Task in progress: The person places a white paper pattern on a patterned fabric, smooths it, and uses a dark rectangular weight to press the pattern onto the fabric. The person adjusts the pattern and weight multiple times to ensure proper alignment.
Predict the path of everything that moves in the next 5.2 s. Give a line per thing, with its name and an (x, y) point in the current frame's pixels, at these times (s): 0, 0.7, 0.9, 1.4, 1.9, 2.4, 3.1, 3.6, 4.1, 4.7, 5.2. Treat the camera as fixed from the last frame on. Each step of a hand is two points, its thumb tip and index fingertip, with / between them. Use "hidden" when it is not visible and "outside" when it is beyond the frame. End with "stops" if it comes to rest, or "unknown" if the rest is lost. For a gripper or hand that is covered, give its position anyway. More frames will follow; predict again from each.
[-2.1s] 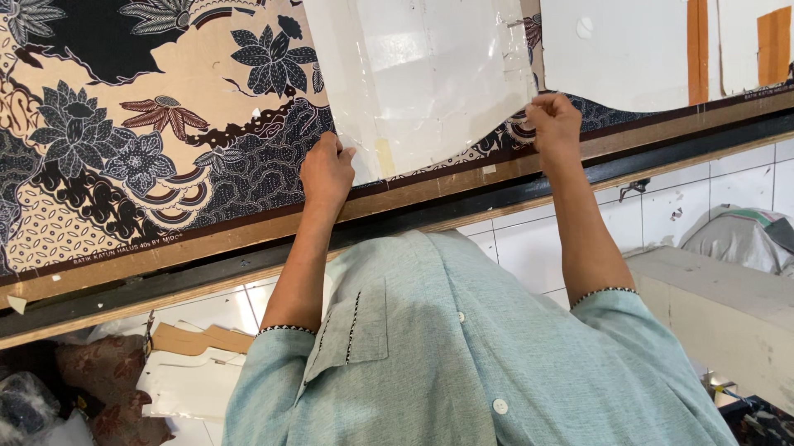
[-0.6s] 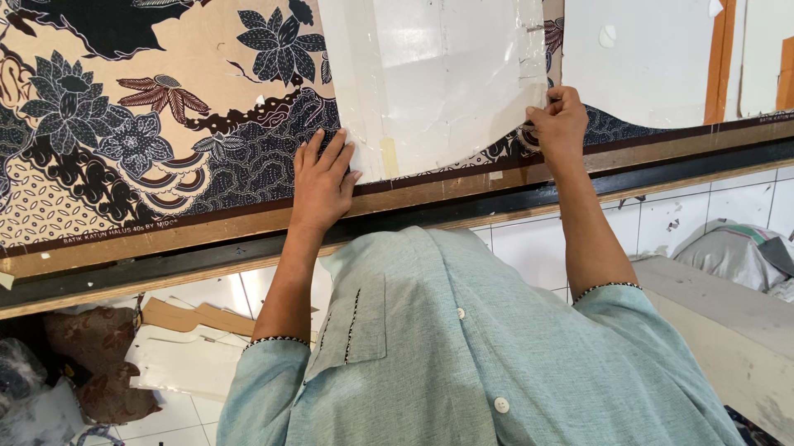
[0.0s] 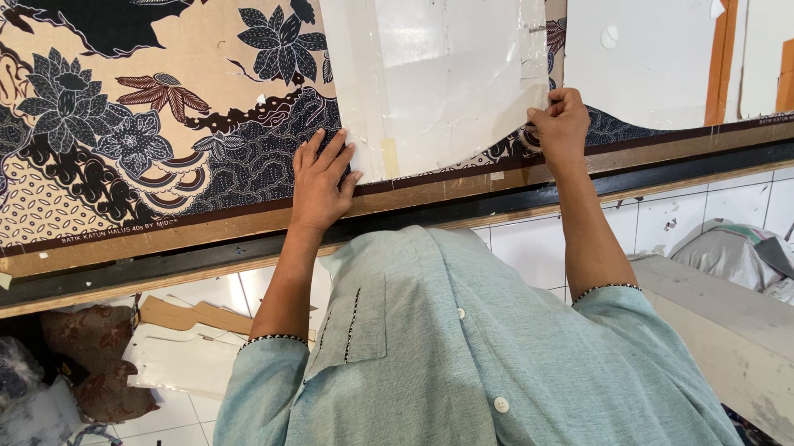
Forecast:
white paper pattern with clear tape: (434, 79) (438, 81) (434, 64) (430, 40) (429, 41) (431, 61) (437, 85) (440, 90) (441, 93) (436, 98) (436, 98)
small white tailor's chalk: hidden hidden hidden hidden hidden hidden hidden (548, 121) (421, 174) hidden hidden
left hand: (360, 173)/(353, 149) (351, 172)/(354, 151) (350, 175)/(353, 152) (356, 177)/(352, 154) (355, 177)/(352, 152) (358, 181)/(355, 156) (359, 180)/(356, 156) (361, 181)/(358, 157) (360, 182)/(358, 157) (356, 184)/(373, 156) (361, 187)/(374, 158)
right hand: (529, 111)/(546, 96) (547, 116)/(551, 111) (545, 115)/(555, 107) (531, 114)/(553, 106) (530, 117)/(551, 107) (533, 120)/(554, 111) (535, 119)/(554, 111) (546, 124)/(552, 118) (425, 182)/(424, 170) (398, 191)/(385, 186) (428, 176)/(418, 181)

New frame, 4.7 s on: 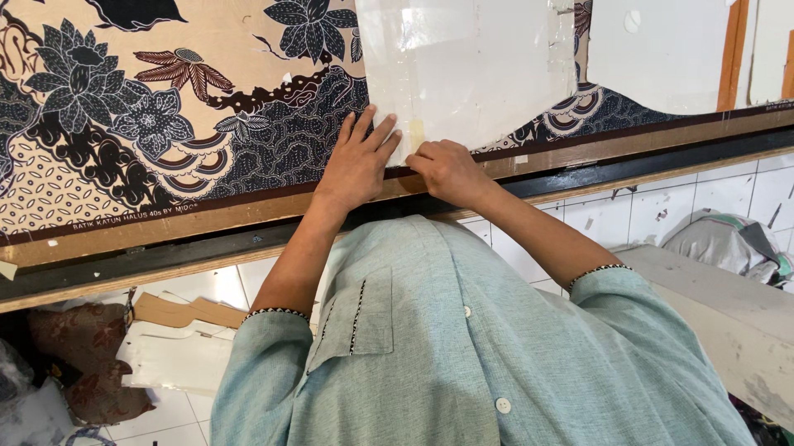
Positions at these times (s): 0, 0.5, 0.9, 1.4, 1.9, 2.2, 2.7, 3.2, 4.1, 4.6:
left hand: (378, 162)/(397, 132) (383, 165)/(398, 134) (380, 168)/(406, 134) (409, 151)/(413, 131) (401, 150)/(433, 136) (402, 156)/(426, 138) (474, 148)/(474, 119) (474, 145)/(480, 113) (559, 123)/(567, 100) (554, 127)/(573, 102)
right hand: (422, 170)/(410, 164) (453, 155)/(442, 160) (474, 158)/(468, 158) (444, 161)/(438, 161) (489, 156)/(483, 151) (518, 135)/(513, 132) (518, 151)/(505, 144) (517, 152)/(503, 140) (606, 143)/(600, 135) (591, 176)/(587, 169)

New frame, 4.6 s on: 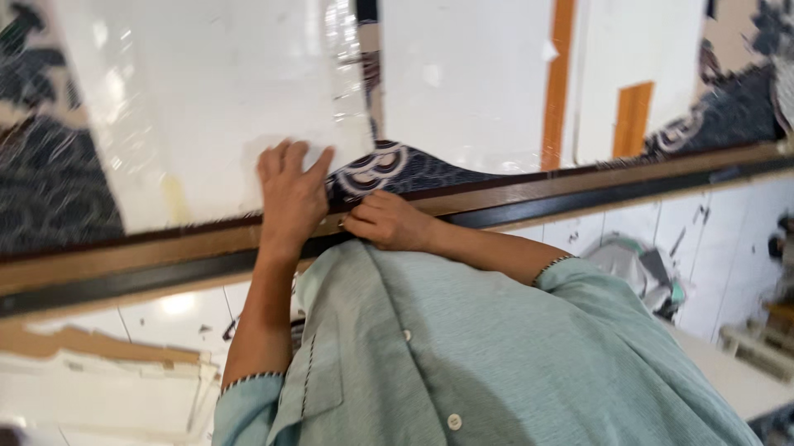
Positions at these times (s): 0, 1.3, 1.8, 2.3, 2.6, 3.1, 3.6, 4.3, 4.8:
small white tailor's chalk: hidden (348, 171) (344, 169) (397, 137) (374, 130) (357, 120) (350, 110) (356, 109) (347, 85)
left hand: (318, 177)/(329, 151) (319, 180)/(325, 157) (316, 178)/(332, 154) (310, 180)/(326, 153) (328, 166)/(332, 156) (325, 161)/(342, 138) (325, 161)/(344, 142) (323, 155)/(341, 138) (324, 157)/(339, 136)
right hand: (358, 228)/(347, 223) (365, 171)/(352, 166) (372, 172)/(349, 162) (398, 139)/(396, 129) (374, 135)/(380, 122) (356, 123)/(362, 114) (348, 113)/(356, 112) (356, 108)/(361, 104) (346, 87)/(351, 86)

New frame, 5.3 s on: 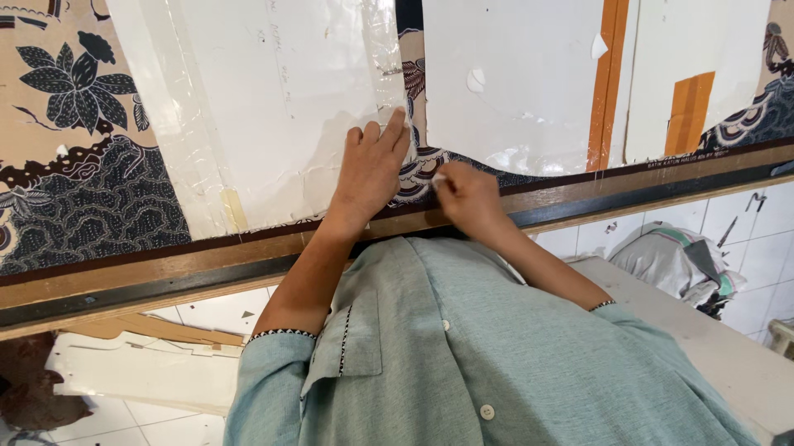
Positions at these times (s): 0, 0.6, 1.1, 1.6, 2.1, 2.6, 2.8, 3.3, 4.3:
white paper pattern with clear tape: (267, 109) (267, 109) (278, 125) (273, 127) (270, 131) (273, 135) (272, 137) (269, 139) (252, 128)
left hand: (384, 160)/(404, 127) (234, 175)/(229, 155) (183, 222)/(166, 195) (190, 222)/(178, 198) (186, 217)/(174, 192) (188, 216)/(177, 191) stops
right hand: (438, 182)/(440, 175) (441, 164)/(445, 164) (365, 198)/(354, 180) (374, 201)/(360, 184) (368, 193)/(353, 177) (372, 193)/(356, 175) (371, 194)/(356, 174) (371, 195)/(357, 173) (372, 196)/(363, 172)

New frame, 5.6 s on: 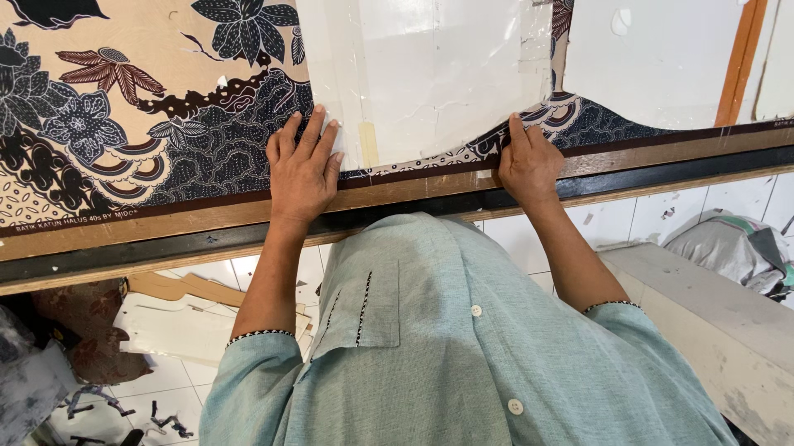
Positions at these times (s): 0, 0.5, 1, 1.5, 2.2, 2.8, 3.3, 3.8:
white paper pattern with clear tape: (426, 77) (418, 4) outside stops
small white tailor's chalk: hidden hidden hidden hidden hidden hidden (642, 187) (670, 172)
left hand: (340, 155)/(334, 128) (345, 152)/(341, 122) (334, 145)/(330, 114) (315, 135)/(308, 107) (508, 186)/(512, 165) (614, 201)/(623, 185) (646, 184)/(634, 185) (674, 160)/(666, 162)
right hand: (513, 143)/(515, 115) (509, 148)/(514, 118) (501, 144)/(510, 118) (517, 163)/(524, 146) (556, 161)/(531, 139) (661, 177)/(616, 148) (672, 191)/(636, 178) (709, 171)/(691, 164)

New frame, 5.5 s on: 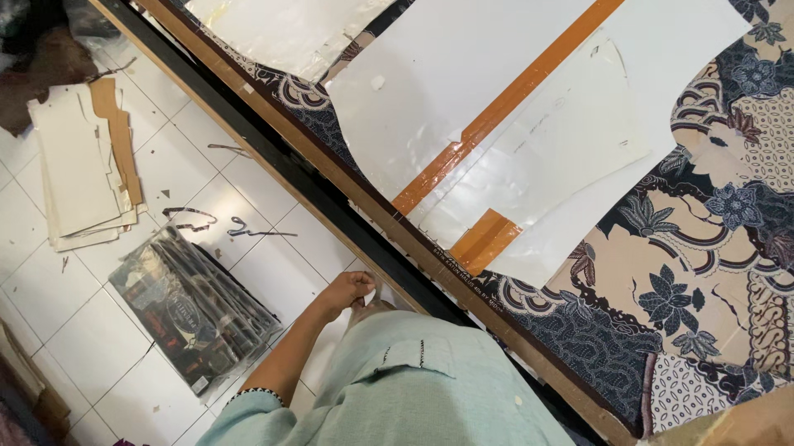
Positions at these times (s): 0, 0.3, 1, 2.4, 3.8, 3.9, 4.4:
dark rectangular weight with handle: hidden hidden (371, 202) outside outside outside outside
small white tailor's chalk: (370, 294) (369, 303) (209, 212) hidden hidden hidden hidden
left hand: (375, 288)/(375, 290) (371, 294)/(370, 297) (210, 200)/(215, 202) (226, 16)/(240, 7) stops

